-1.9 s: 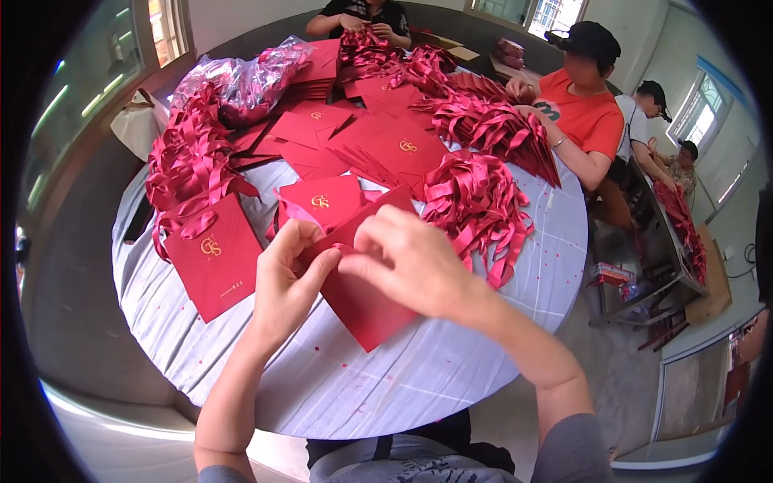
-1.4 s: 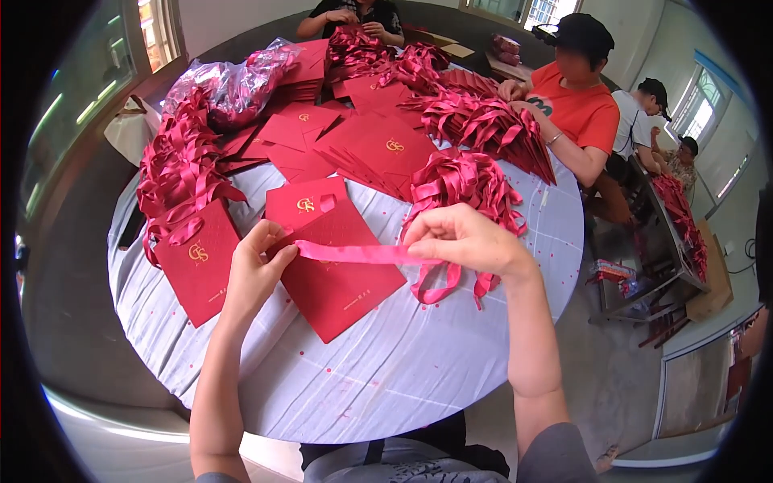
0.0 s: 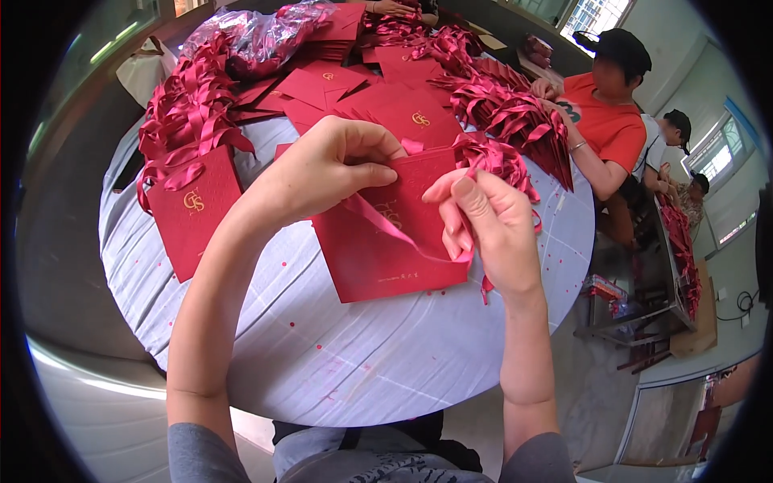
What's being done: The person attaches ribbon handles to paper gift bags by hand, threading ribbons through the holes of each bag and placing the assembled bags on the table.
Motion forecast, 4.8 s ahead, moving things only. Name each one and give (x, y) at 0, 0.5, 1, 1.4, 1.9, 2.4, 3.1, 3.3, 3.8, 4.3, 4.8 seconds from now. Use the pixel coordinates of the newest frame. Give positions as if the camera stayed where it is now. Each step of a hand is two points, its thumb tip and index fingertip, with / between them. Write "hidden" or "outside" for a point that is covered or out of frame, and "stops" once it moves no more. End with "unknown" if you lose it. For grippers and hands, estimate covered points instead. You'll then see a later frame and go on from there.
red paper gift bag with gold logo: (389, 229) (390, 238) (391, 244) (407, 242) (418, 238) stops
pink satin ribbon: (405, 239) (413, 261) (424, 278) (430, 285) (431, 285) (431, 281) (441, 272) (438, 248) (433, 223) (449, 160) (442, 193)
left hand: (387, 177)/(401, 164) (398, 188)/(410, 170) (404, 193)/(419, 174) (402, 196)/(421, 174) (407, 201)/(426, 182) (409, 200)/(428, 180) (400, 215)/(418, 186) (401, 207)/(419, 180) (397, 204)/(412, 189) (400, 206)/(415, 191) (402, 212)/(415, 198)
right hand: (458, 179)/(430, 196) (428, 201)/(423, 228) (433, 202)/(432, 231) (437, 198)/(430, 221) (433, 200)/(433, 223) (425, 198)/(430, 203) (450, 197)/(459, 201) (439, 191)/(434, 200) (428, 190)/(434, 199) (471, 103)/(461, 110) (482, 149)/(455, 202)

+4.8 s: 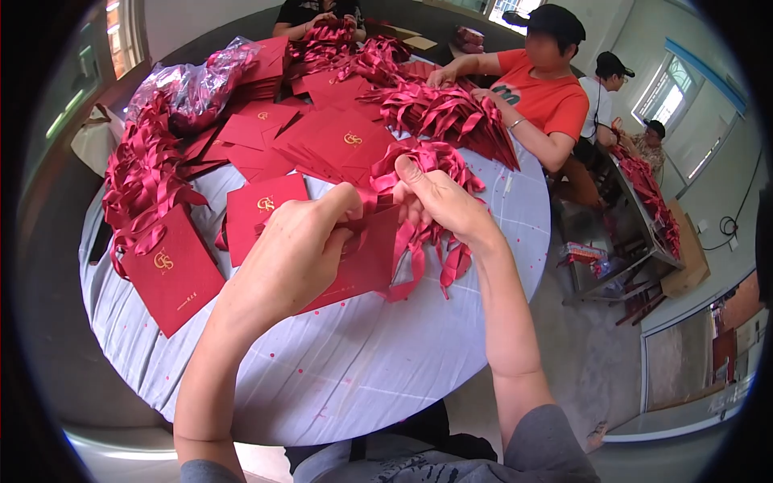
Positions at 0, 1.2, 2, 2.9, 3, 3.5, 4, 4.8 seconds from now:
red paper gift bag with gold logo: (358, 257) (357, 251) (355, 255) (343, 270) (342, 274) (341, 309) (336, 319) (326, 322)
pink satin ribbon: (377, 205) (382, 172) (374, 176) (338, 239) (335, 245) (318, 265) (312, 275) (304, 280)
left hand: (339, 233)/(347, 218) (343, 230)/(345, 224) (323, 230)/(343, 204) (279, 219)/(282, 264) (283, 220)/(296, 243) (279, 239)/(269, 247) (290, 242)/(300, 249) (237, 206)/(268, 211)
right hand: (402, 156)/(394, 210) (396, 137)/(376, 131) (395, 122)/(365, 133) (364, 173)/(354, 195) (360, 177)/(352, 201) (325, 224)/(335, 234) (323, 229)/(335, 245) (325, 228)/(326, 246)

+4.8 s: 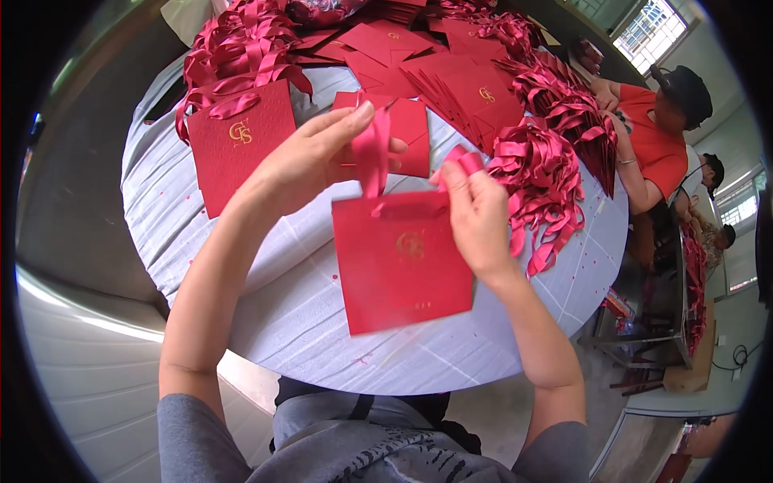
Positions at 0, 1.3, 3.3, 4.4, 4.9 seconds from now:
red paper gift bag with gold logo: (403, 261) (236, 170) stops
pink satin ribbon: (405, 208) (228, 127) stops
red paper gift bag with gold logo: (393, 133) (375, 133) (389, 125) (385, 130) (410, 158)
pink satin ribbon: hidden (481, 247) (475, 242) (487, 304) (454, 254)
left hand: (364, 101)/(389, 123) (257, 166)/(254, 121) (331, 117)/(328, 109) (327, 127)/(326, 112) (344, 132)/(356, 127)
right hand: (449, 164)/(437, 183) (405, 167)/(419, 123) (514, 223)/(514, 221) (467, 234)/(482, 235) (396, 153)/(398, 159)

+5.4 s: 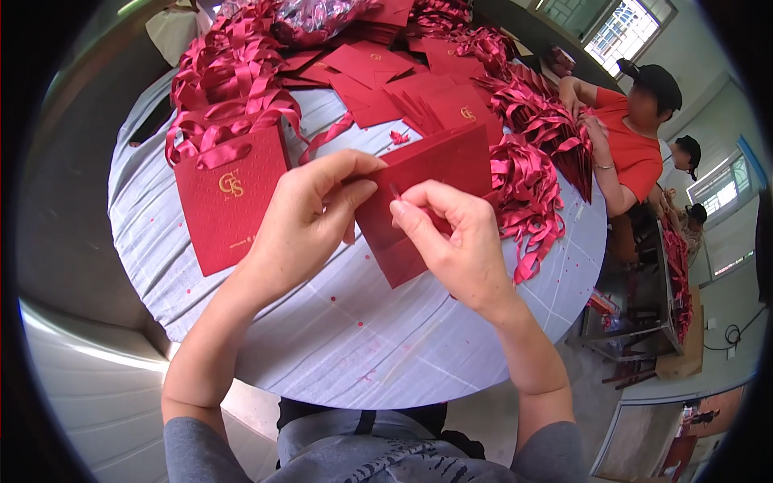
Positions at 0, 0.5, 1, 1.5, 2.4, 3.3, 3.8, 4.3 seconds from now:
red paper gift bag with gold logo: (423, 199) (431, 204) (442, 194) (426, 218) (454, 216) (464, 221) (408, 212) (424, 195)
pink satin ribbon: (396, 193) (451, 292) (443, 288) (445, 275) (451, 273) (432, 241) (416, 182) (510, 147)
left hand: (366, 188)/(381, 175) (383, 209)/(396, 186) (394, 210)/(414, 185) (404, 215)/(414, 176) (433, 207)/(432, 183) (422, 219)/(435, 196) (387, 166)/(388, 151) (391, 161)/(392, 146)
right hand: (397, 206)/(400, 210) (409, 212)/(411, 231) (415, 198)/(409, 213) (441, 204)/(445, 187) (453, 170)/(450, 181) (414, 71)/(413, 88) (400, 182)/(420, 150) (624, 176)/(618, 118)

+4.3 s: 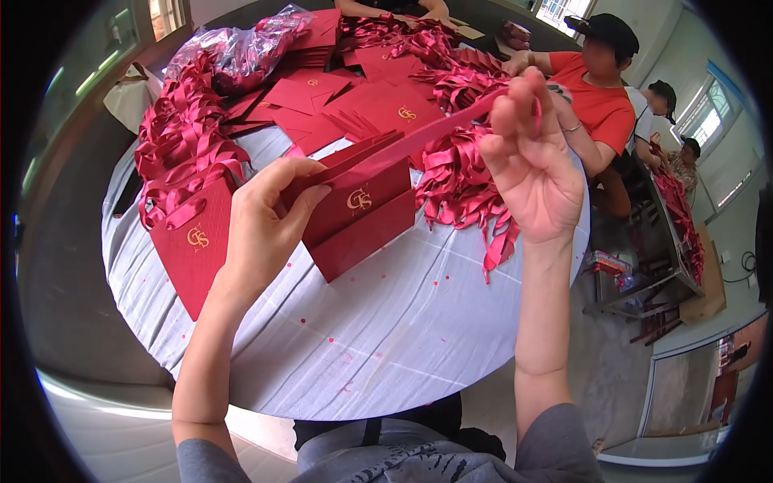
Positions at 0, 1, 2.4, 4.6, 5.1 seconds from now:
red paper gift bag with gold logo: (358, 208) (383, 199) (397, 208) (426, 213) (429, 215)
pink satin ribbon: (417, 139) (401, 204) (414, 238) (434, 235) (423, 222)
left hand: (319, 185)/(316, 170) (384, 150)/(391, 138) (398, 166)/(407, 148) (412, 193)/(420, 161) (414, 191)/(424, 168)
right hand: (556, 128)/(530, 67) (431, 154)/(423, 173) (430, 173)/(442, 190) (449, 179)/(440, 168) (436, 170)/(426, 162)

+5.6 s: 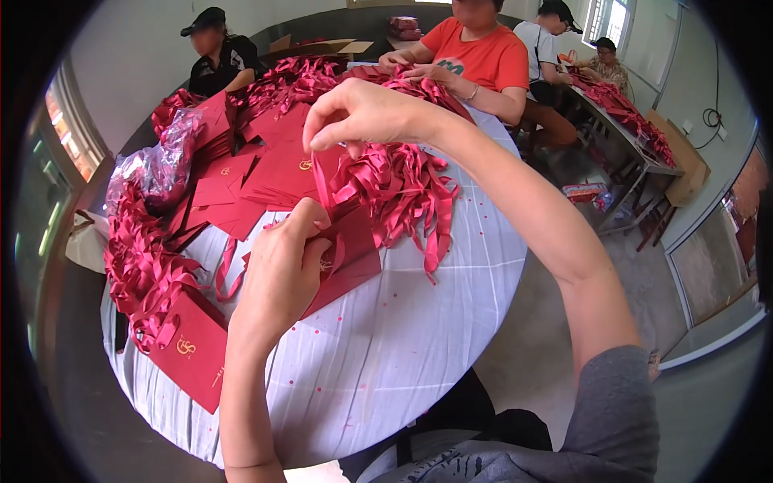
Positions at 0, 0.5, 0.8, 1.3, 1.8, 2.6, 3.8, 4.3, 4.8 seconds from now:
red paper gift bag with gold logo: (341, 260) (335, 260) (342, 253) (324, 248) (339, 242) (343, 261) (344, 259) (340, 260) (339, 282)
pink satin ribbon: (326, 199) (311, 199) (326, 186) (317, 218) (338, 221) (336, 237) (331, 237) (330, 239) (327, 233)
left hand: (317, 243)/(317, 225) (316, 245)/(304, 220) (320, 242)/(307, 220) (293, 225)/(280, 204) (273, 192)/(279, 235) (274, 199)/(257, 197) (269, 196)/(263, 220) (292, 205)/(282, 224) (282, 206)/(280, 219)
right hand: (317, 150)/(314, 153) (315, 210)/(301, 218) (317, 174)/(305, 189) (313, 192)/(307, 204) (353, 155)/(345, 169) (340, 180)/(340, 189) (341, 177)/(341, 190) (333, 182)/(341, 189) (337, 183)/(345, 190)

